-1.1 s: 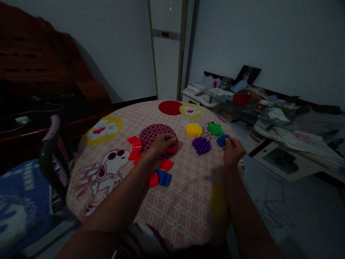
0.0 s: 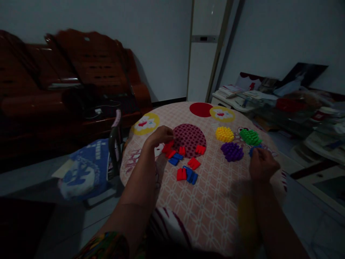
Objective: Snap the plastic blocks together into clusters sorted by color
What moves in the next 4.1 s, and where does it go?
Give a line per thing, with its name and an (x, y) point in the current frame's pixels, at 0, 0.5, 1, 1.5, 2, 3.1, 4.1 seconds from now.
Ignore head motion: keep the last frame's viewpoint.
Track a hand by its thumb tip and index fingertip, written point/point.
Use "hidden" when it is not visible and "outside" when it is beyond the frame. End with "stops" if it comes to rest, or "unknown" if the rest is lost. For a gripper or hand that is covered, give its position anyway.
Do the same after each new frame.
blue plastic block: (178, 156) (195, 155) (213, 153) (258, 152) hidden hidden hidden
blue plastic block: (193, 178) (193, 178) (193, 178) (193, 178) (193, 178) (193, 178) (214, 156)
left hand: (175, 139)/(174, 139) (180, 152)/(183, 148) (214, 155)/(216, 148) (208, 142)/(208, 140) (204, 140)/(203, 140) (192, 150)/(192, 148) (216, 154)/(211, 153)
right hand: (255, 150)/(255, 150) (240, 151)/(240, 150) (212, 158)/(211, 151) (255, 152)/(258, 152) (262, 160)/(261, 157) (258, 158)/(259, 161) (210, 162)/(214, 153)

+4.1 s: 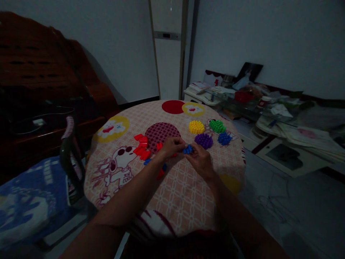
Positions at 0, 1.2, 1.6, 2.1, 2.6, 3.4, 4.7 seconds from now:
blue plastic block: (188, 150) (231, 141) (232, 141) hidden hidden hidden hidden
blue plastic block: (147, 162) (147, 162) (147, 162) (170, 154) (190, 147) (232, 145) hidden
left hand: (188, 146)/(184, 147) (167, 137)/(168, 135) (154, 140)/(156, 138) (149, 167)/(155, 162) (189, 150)/(188, 145) (184, 151)/(183, 147) (167, 146)/(167, 147)
right hand: (185, 155)/(187, 147) (228, 142)/(230, 139) (227, 143)/(233, 138) (236, 143)/(240, 138) (189, 153)/(188, 147) (230, 147)/(230, 145) (230, 145)/(233, 146)

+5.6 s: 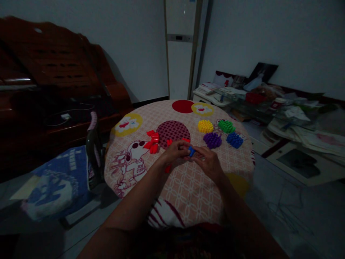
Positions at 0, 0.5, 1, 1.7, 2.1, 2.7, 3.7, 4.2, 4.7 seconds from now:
blue plastic block: (191, 150) (223, 145) (245, 142) hidden hidden hidden hidden hidden hidden
red plastic block: (180, 149) (180, 149) (180, 149) (180, 149) (180, 149) (180, 149) (214, 153) (219, 155) (219, 155)
left hand: (192, 152)/(191, 147) (193, 152)/(194, 149) (194, 153)/(195, 151) (194, 153)/(196, 152) (194, 154)/(196, 152) (168, 139)/(169, 137) (196, 151)/(195, 151) (181, 141)/(182, 136) (190, 147)/(193, 144)
right hand: (191, 157)/(190, 149) (222, 147)/(223, 148) (243, 144)/(244, 145) (239, 147)/(241, 143) (235, 146)/(240, 141) (220, 146)/(220, 147) (215, 155)/(213, 153) (222, 157)/(218, 155) (226, 156)/(224, 151)

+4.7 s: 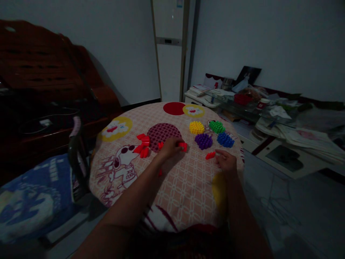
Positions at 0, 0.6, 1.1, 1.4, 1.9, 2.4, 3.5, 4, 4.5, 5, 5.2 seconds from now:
red plastic block: (183, 146) (206, 155) (213, 156) stops
red plastic block: (161, 145) (161, 145) (161, 145) (161, 145) (164, 145) (167, 144) (225, 155) (217, 155) stops
red plastic block: (161, 173) (161, 173) (161, 173) (161, 173) (161, 173) (161, 173) (161, 173) (161, 173) (161, 173) (168, 167) (198, 167)
left hand: (182, 149)/(185, 146) (199, 155)/(200, 152) (187, 147)/(187, 145) (185, 146)/(184, 143) (169, 142)/(171, 137) (169, 148)/(169, 144) (188, 152)/(191, 141) (183, 149)/(184, 141) (160, 146)/(161, 143) (173, 170)/(171, 169) (200, 169)/(199, 166)
right hand: (217, 156)/(215, 151) (211, 159)/(208, 154) (217, 161)/(213, 158) (217, 159)/(214, 157) (218, 156)/(218, 154) (215, 156)/(214, 155) (223, 156)/(225, 154) (217, 159)/(216, 154) (222, 159)/(221, 157) (201, 169)/(201, 169) (203, 169)/(202, 167)

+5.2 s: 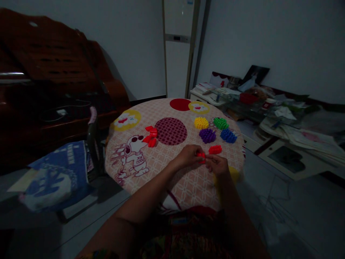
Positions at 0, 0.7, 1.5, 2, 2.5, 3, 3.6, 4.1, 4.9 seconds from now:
red plastic block: (201, 156) (217, 156) (216, 154) (215, 155) (215, 155) (215, 155) hidden hidden hidden
red plastic block: (150, 129) (150, 129) (150, 129) (150, 129) (162, 134) (180, 141) (214, 154) (224, 154) (221, 152)
red plastic block: (153, 142) (153, 142) (153, 142) (153, 142) (159, 146) (172, 149) stops
left hand: (203, 159)/(202, 157) (211, 160)/(211, 155) (210, 160)/(211, 156) (176, 133)/(176, 126) (166, 137)/(165, 131) unknown
right hand: (206, 159)/(204, 158) (218, 160)/(216, 158) (218, 158)/(216, 157) (219, 158)/(218, 158) (219, 156)/(219, 158) (221, 156)/(220, 158) (217, 156)/(216, 151) (222, 155)/(224, 153) (219, 156)/(221, 150)

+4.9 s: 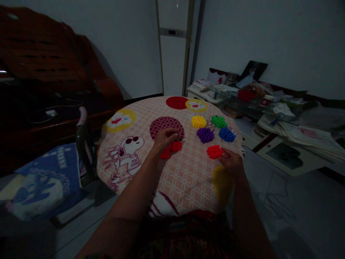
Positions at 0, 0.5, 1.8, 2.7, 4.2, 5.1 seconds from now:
red plastic block: (176, 146) hidden (227, 156) (221, 154) hidden hidden
red plastic block: (168, 151) (168, 151) (168, 151) (168, 151) (224, 157) (218, 155)
right hand: (217, 156)/(219, 150) (221, 155)/(225, 149) (222, 158)/(227, 151) (217, 157)/(222, 153) (225, 159)/(225, 157) (220, 157)/(220, 155)

